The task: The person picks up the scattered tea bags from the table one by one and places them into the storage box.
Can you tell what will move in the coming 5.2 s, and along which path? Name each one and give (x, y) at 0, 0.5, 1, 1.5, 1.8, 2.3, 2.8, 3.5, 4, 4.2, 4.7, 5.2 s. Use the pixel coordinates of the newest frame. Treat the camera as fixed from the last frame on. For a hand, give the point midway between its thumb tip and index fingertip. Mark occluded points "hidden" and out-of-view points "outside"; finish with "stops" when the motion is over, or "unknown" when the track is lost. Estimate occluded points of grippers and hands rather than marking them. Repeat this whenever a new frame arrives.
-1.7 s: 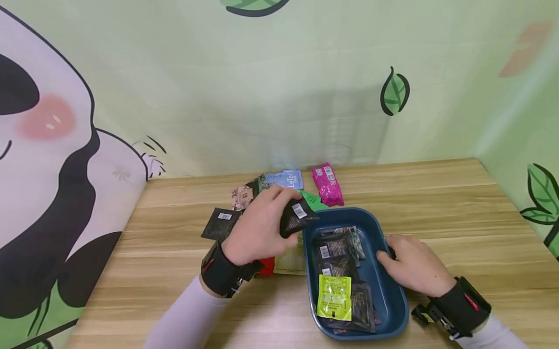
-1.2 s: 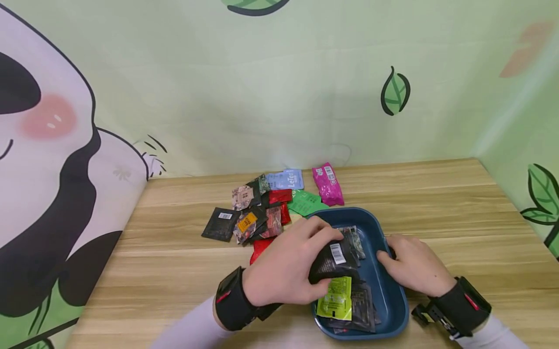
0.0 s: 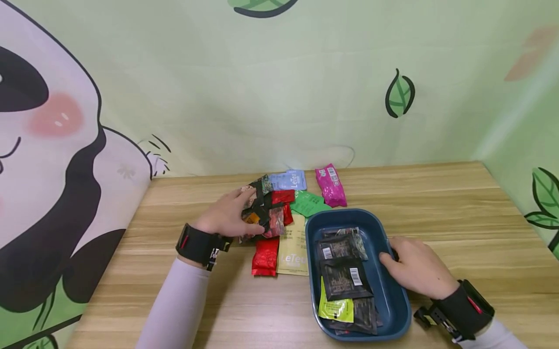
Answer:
tea bag with orange label: (253, 220) (254, 220) (257, 215) (289, 224) (319, 247) (342, 285) (349, 303) stops
tea bag with pale pink label: (248, 193) (248, 193) (248, 193) (248, 193) (248, 193) (248, 193) (248, 193) (248, 193) (248, 193) (252, 193) (252, 197) (269, 197)
left hand: (259, 205) (255, 213) (258, 211) (287, 220) (315, 242) (339, 277) (340, 275) (269, 188) (256, 187) (254, 190) (252, 194) (269, 194)

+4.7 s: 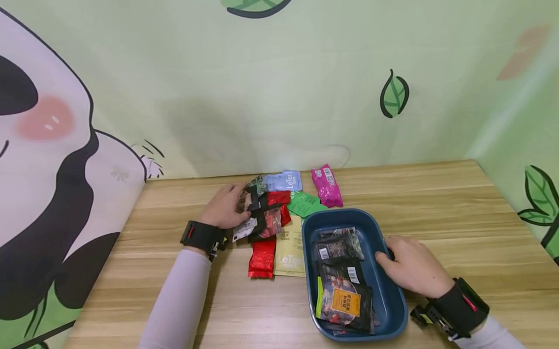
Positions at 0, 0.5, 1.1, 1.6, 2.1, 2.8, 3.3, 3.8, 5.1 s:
tea bag with pale pink label: (248, 199) (265, 199) (311, 227) (345, 271) (343, 301) stops
black tea bag with barcode: (215, 225) (215, 225) (215, 225) (215, 225) (215, 225) (215, 225) (220, 223) (221, 220) (246, 225)
left hand: (248, 195) (265, 195) (312, 221) (343, 260) (346, 272) (262, 218) (225, 214) (222, 214) (240, 224)

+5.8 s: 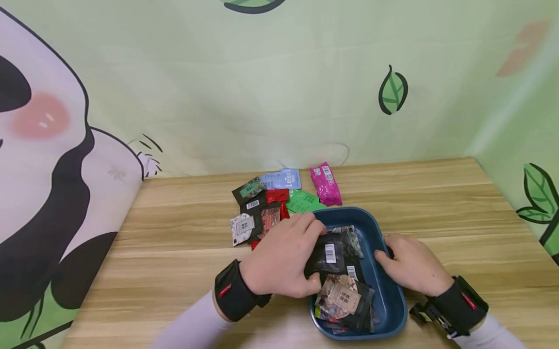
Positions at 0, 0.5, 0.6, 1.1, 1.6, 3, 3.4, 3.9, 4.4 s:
black tea bag with barcode: (326, 255) (343, 270) (344, 271) (343, 286) stops
tea bag with green label: (249, 189) (249, 189) (249, 189) (249, 189) hidden (252, 197) (253, 197) (256, 188) (285, 194)
left hand: (315, 248) (332, 262) (337, 263) (323, 230) (274, 187) (255, 199) (254, 202) (258, 187) (283, 192)

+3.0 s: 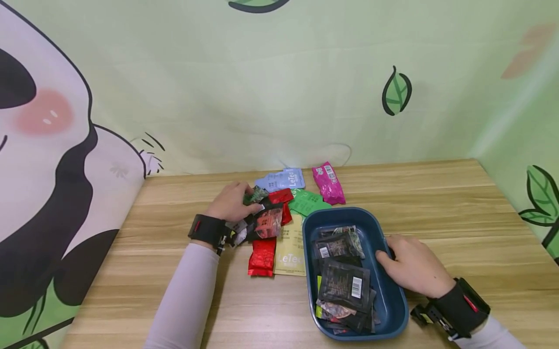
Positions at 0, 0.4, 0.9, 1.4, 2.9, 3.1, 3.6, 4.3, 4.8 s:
tea bag with green label: (254, 196) (255, 197) (258, 187) (287, 194) (335, 264) stops
left hand: (256, 198) (255, 201) (260, 186) (286, 191) (344, 254) (341, 251) (294, 232) (245, 221) (239, 223)

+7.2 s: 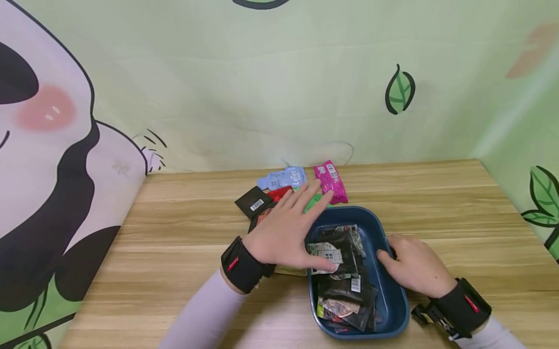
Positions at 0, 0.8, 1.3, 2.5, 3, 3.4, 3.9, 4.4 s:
black tea bag with barcode: (253, 203) (255, 197) (256, 200) (252, 203) (249, 203) (245, 196) (280, 197) (338, 249)
left hand: (325, 223) (260, 186) (257, 194) (251, 201) (248, 199) (245, 191) (280, 191) (339, 235)

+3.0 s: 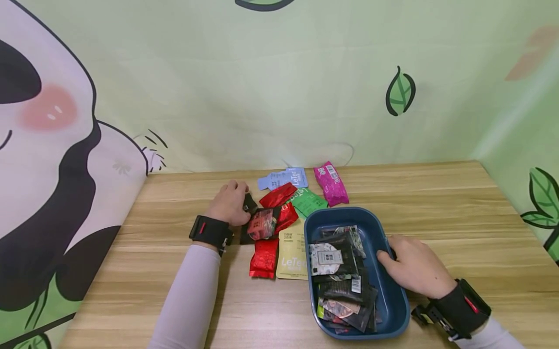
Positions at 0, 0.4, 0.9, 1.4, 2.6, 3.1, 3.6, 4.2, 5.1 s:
black tea bag with barcode: (250, 204) (246, 197) (281, 198) (339, 250) (343, 269) stops
tea bag with red label: (262, 224) (262, 224) (262, 224) (262, 224) hidden (263, 221) (261, 222) (263, 223) (337, 251)
left hand: (248, 200) (245, 191) (281, 192) (339, 235) (299, 220) (267, 212) (260, 219) (263, 220) (333, 245)

